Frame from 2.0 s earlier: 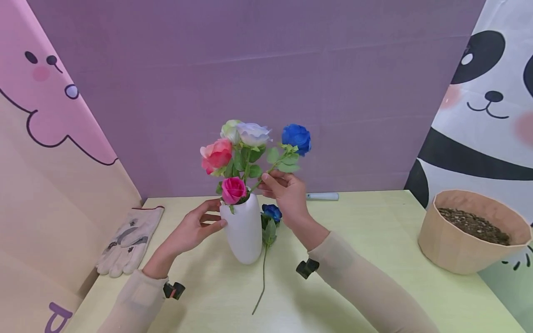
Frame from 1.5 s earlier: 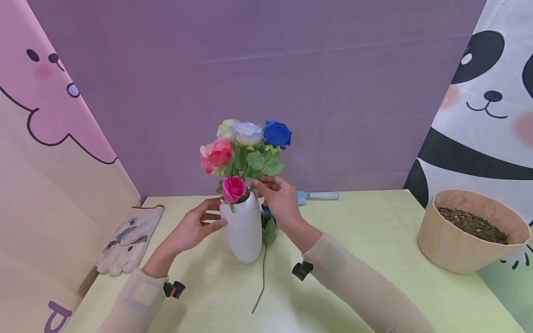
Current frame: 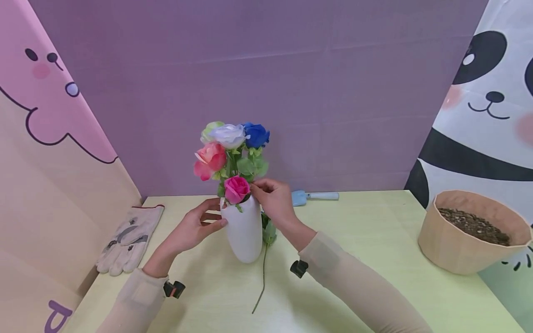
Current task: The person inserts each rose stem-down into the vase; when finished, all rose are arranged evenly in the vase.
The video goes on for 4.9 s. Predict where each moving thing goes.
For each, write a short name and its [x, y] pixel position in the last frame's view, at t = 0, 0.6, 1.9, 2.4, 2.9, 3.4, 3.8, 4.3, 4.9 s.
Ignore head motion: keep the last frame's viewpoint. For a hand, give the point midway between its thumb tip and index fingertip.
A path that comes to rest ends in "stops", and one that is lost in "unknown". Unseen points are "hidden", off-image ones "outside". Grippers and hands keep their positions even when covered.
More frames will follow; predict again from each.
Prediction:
blue rose: [256, 142] [260, 144] [269, 151] stops
right hand: [261, 185] [262, 183] [275, 204] [277, 222] [279, 235] [280, 244] [277, 246] [276, 246] [282, 238]

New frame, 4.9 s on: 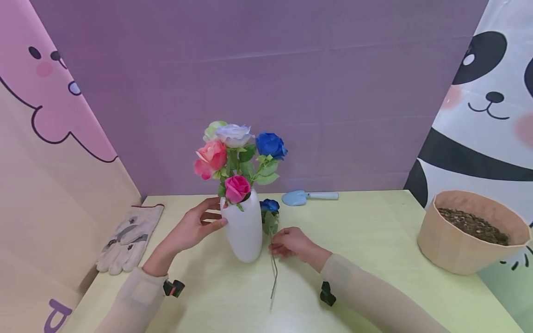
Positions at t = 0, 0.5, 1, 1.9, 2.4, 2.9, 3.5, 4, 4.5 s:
dark blue rose: [270, 216] [268, 216] [276, 201] [308, 171] [328, 161] [350, 149] [357, 142] [332, 143] [320, 147]
right hand: [282, 237] [279, 239] [283, 229] [301, 203] [308, 191] [319, 175] [316, 169] [295, 176] [283, 179]

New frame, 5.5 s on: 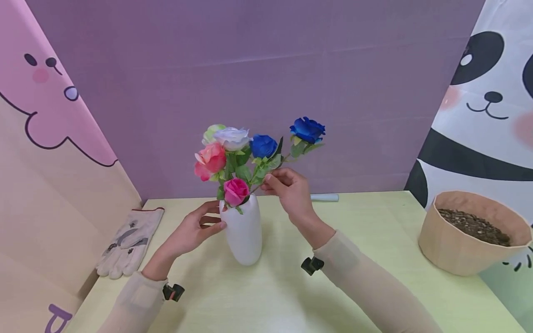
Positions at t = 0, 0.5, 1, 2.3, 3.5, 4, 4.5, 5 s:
dark blue rose: [303, 138] [304, 133] [294, 134] [283, 138] [284, 140] [268, 147] [264, 153] [265, 156]
right hand: [277, 177] [279, 175] [272, 178] [269, 179] [272, 176] [265, 185] [265, 192] [269, 193]

